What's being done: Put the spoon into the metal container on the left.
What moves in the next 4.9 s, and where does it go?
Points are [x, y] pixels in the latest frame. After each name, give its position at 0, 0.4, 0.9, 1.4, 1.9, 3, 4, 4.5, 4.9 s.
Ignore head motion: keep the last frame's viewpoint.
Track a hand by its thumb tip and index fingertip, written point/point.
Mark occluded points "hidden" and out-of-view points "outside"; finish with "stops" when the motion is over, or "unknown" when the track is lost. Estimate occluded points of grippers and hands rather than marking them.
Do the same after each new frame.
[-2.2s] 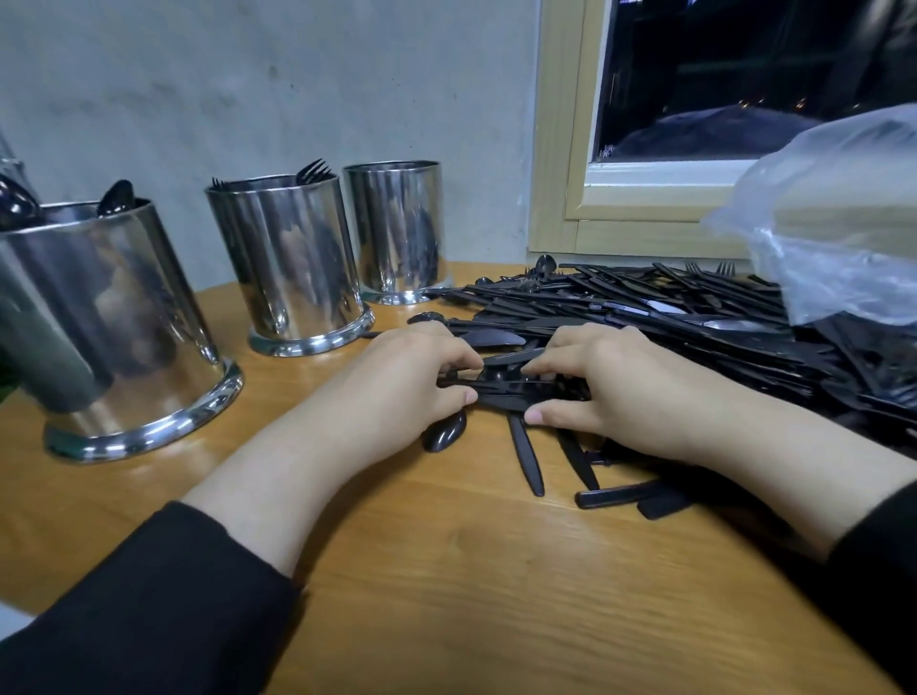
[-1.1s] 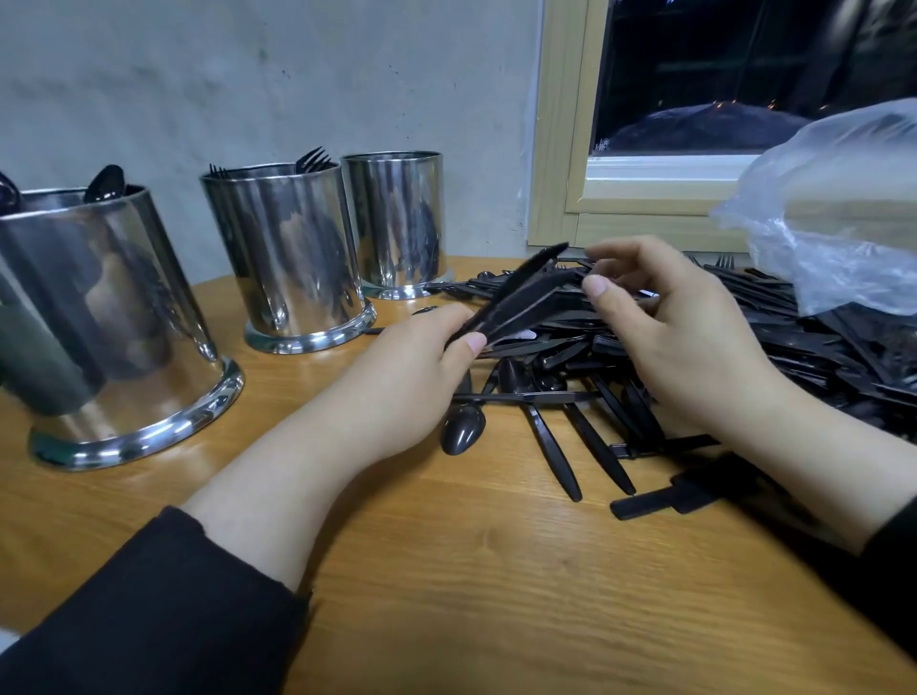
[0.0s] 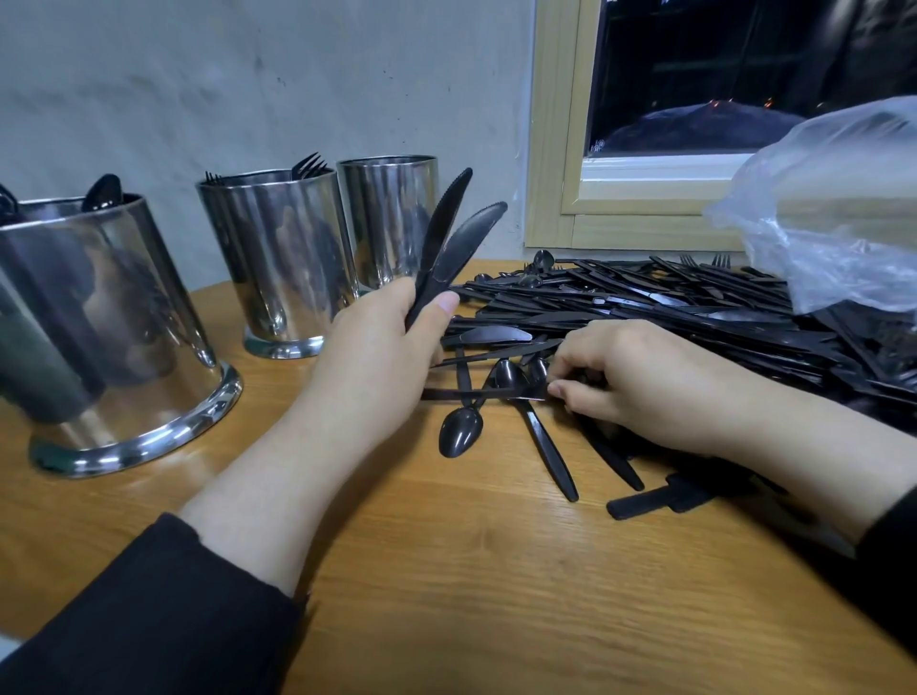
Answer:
bunch of black plastic knives: [447, 255] [485, 314] [482, 304] [484, 290] [485, 292] [425, 262] [453, 286] [398, 246] [412, 248]
black plastic knife: [499, 394] [496, 455] [517, 568] [495, 540] [484, 483] hidden hidden hidden hidden
left hand: [445, 287]/[430, 342] [480, 341]/[456, 376] [471, 327]/[445, 365] [474, 319]/[442, 361] [477, 319]/[445, 363] [435, 283]/[411, 339] [454, 310]/[454, 350] [418, 267]/[391, 325] [429, 267]/[406, 323]
right hand: [549, 389]/[551, 394] [544, 365]/[549, 373] [586, 481]/[567, 447] [582, 520]/[573, 492] [557, 475]/[573, 465] [546, 331]/[500, 322] [536, 301]/[524, 304] [479, 340]/[488, 330] [490, 346]/[483, 344]

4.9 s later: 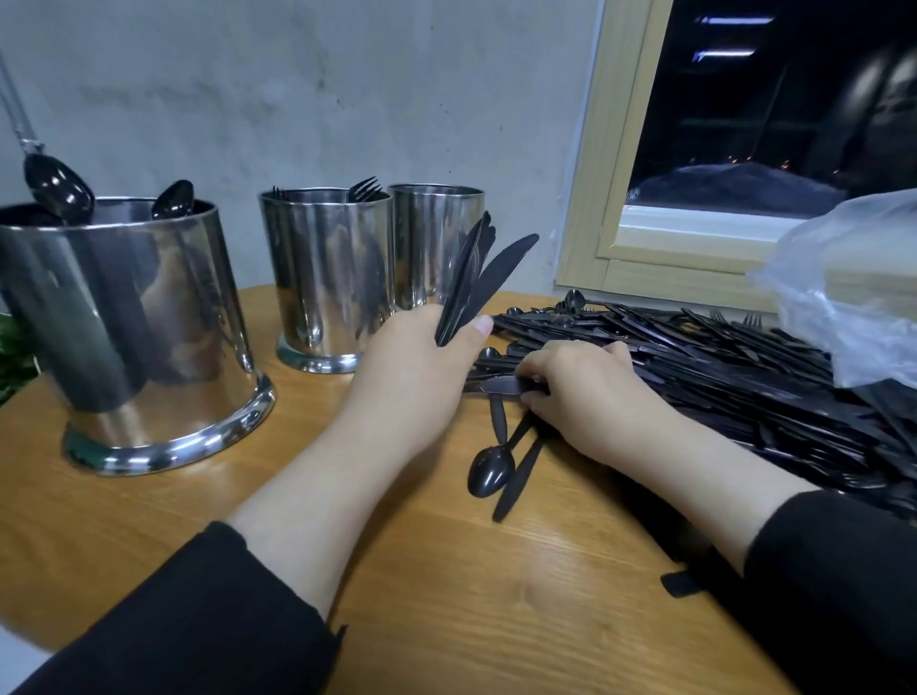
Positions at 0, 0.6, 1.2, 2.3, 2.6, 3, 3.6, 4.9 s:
bunch of black plastic knives: [470, 284] [492, 275] [545, 219] [599, 262] [572, 241] [632, 296] [530, 249] [635, 310]
left hand: [485, 304]/[454, 355] [487, 305]/[501, 335] [572, 244]/[571, 259] [610, 293]/[590, 341] [582, 267]/[578, 322] [625, 326]/[616, 360] [544, 278]/[532, 314] [658, 372]/[620, 384]
right hand: [526, 384]/[519, 381] [574, 312]/[569, 318] [723, 335]/[722, 347] [670, 373]/[660, 375] [717, 322]/[707, 325] [715, 297]/[706, 284] [604, 372]/[592, 368] [658, 252]/[613, 286]

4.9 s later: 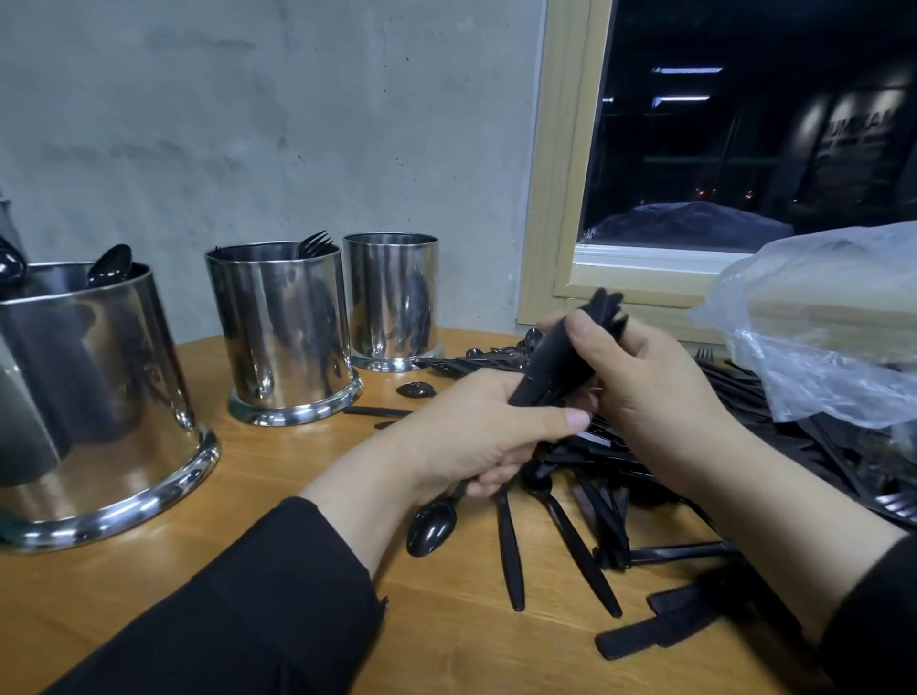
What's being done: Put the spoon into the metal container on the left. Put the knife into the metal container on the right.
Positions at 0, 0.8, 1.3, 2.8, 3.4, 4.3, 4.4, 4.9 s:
bunch of black plastic knives: [559, 361] [516, 300] [428, 272] [403, 229] hidden hidden hidden hidden
left hand: [586, 421]/[551, 434] [519, 329]/[495, 376] [387, 267]/[395, 336] [370, 267]/[382, 254] [469, 353]/[475, 350] [537, 397]/[548, 388] [538, 389]/[547, 381] [576, 415]/[577, 406]
right hand: [566, 310]/[541, 337] [512, 256]/[511, 309] [420, 241]/[423, 281] [387, 202]/[417, 214] [572, 350]/[574, 359] [618, 437]/[612, 428] [618, 433]/[612, 430] [599, 418]/[598, 421]

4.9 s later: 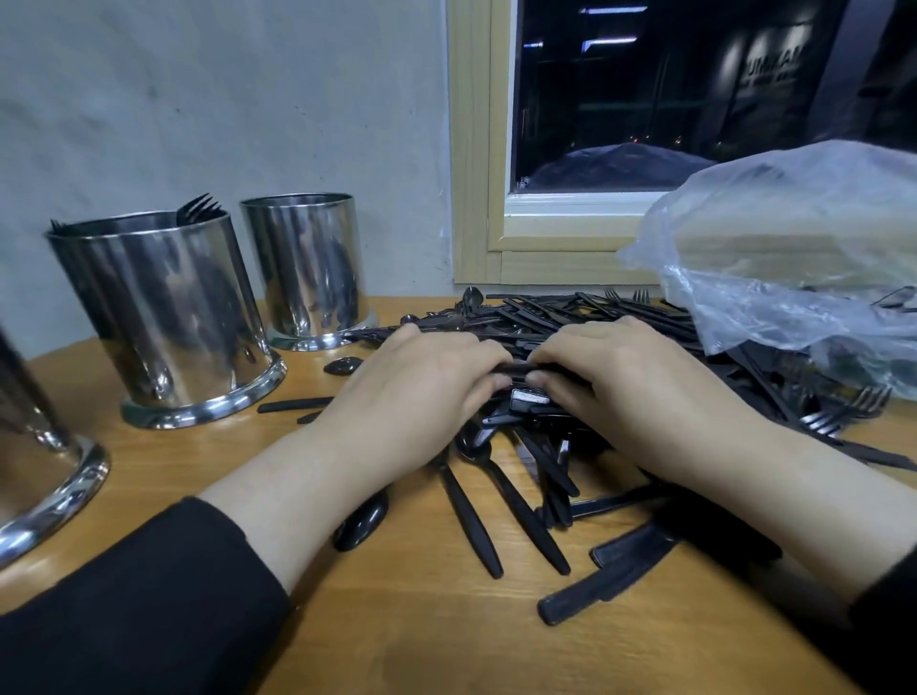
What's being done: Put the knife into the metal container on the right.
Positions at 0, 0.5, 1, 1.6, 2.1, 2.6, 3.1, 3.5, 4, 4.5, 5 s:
bunch of black plastic knives: [513, 370] [501, 299] [484, 301] [447, 283] [507, 320] [465, 284] [476, 292] [468, 287] [515, 301] [515, 309] [503, 298]
left hand: [508, 372]/[511, 363] [471, 328]/[476, 354] [468, 319]/[456, 370] [447, 305]/[472, 338] [508, 336]/[530, 365] [488, 312]/[467, 362] [496, 321]/[485, 369] [486, 314]/[488, 361] [497, 328]/[507, 355] [508, 344]/[488, 386] [497, 331]/[484, 370]
right hand: [530, 373]/[531, 375] [591, 335]/[577, 331] [598, 388]/[576, 375] [555, 345]/[539, 338] [527, 373]/[496, 355] [636, 372]/[620, 363] [632, 380]/[618, 374] [636, 358]/[614, 354] [573, 345]/[561, 326] [662, 369]/[628, 358] [628, 358]/[617, 352]

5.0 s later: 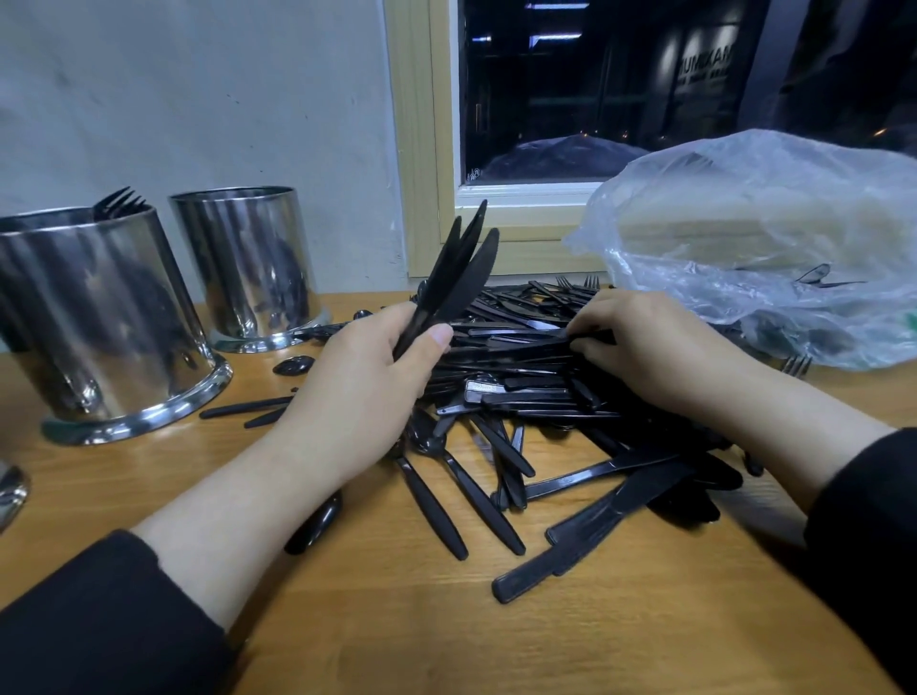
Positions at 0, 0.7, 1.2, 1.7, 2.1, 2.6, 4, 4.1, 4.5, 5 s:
bunch of black plastic knives: [449, 287] [467, 297] [454, 295] [392, 240] [444, 290] [398, 256] [398, 260] [402, 262] [427, 275] [406, 260]
left hand: [444, 320]/[434, 361] [456, 329]/[456, 359] [470, 337]/[466, 356] [436, 283]/[431, 317] [470, 331]/[466, 363] [420, 291]/[431, 331] [412, 290]/[409, 337] [414, 293]/[409, 340] [430, 306]/[416, 356] [413, 291]/[416, 338]
right hand: [577, 342]/[566, 337] [498, 343]/[497, 322] [568, 257]/[583, 206] [533, 286]/[511, 224] [542, 366]/[542, 355] [553, 360]/[538, 363] [546, 342]/[534, 343] [547, 366]/[528, 361] [566, 361]/[544, 352] [559, 322]/[542, 314]

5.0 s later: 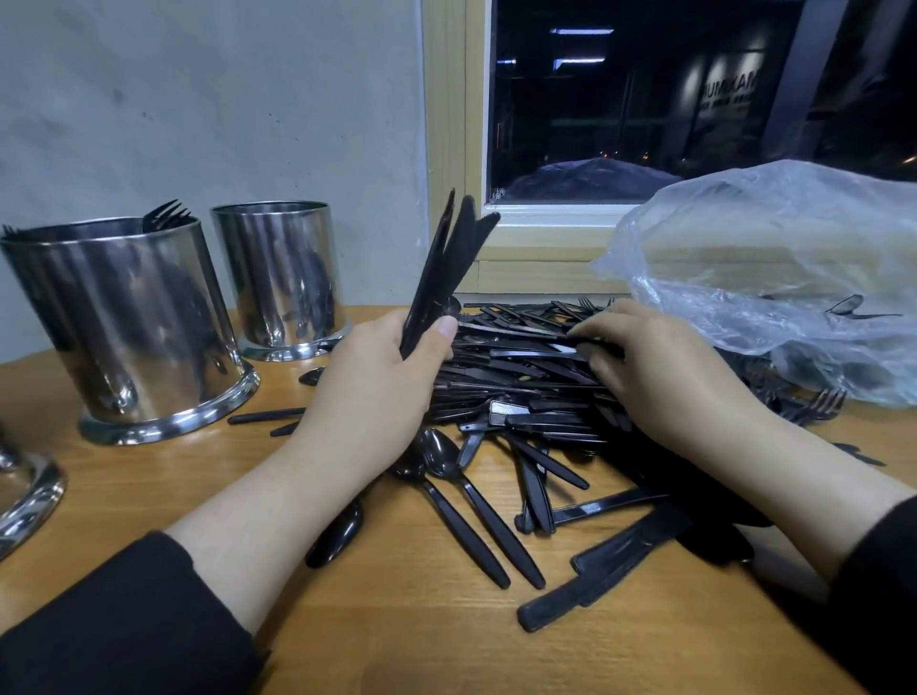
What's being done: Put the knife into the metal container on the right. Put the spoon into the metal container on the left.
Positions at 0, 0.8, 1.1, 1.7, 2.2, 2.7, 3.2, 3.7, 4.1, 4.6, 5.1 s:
bunch of black plastic knives: [441, 279] [503, 350] [487, 306] [525, 316] [516, 334] [491, 292] [339, 227] [290, 125] [304, 198] hidden hidden
left hand: [447, 310]/[447, 356] [496, 387]/[492, 401] [486, 348]/[468, 382] [527, 366]/[521, 399] [538, 390]/[538, 411] [478, 350]/[472, 346] [346, 279]/[321, 282] [252, 263]/[245, 228] [267, 274]/[270, 245] [367, 348]/[370, 326] [405, 373]/[409, 355]
right hand: [586, 345]/[569, 336] [518, 377]/[508, 357] [581, 285]/[587, 243] [581, 296]/[563, 223] [487, 362]/[488, 329] [457, 246]/[461, 303] [304, 171]/[337, 238] [297, 81]/[304, 90] [281, 140]/[328, 185] [416, 280]/[439, 310] [419, 478]/[446, 449]

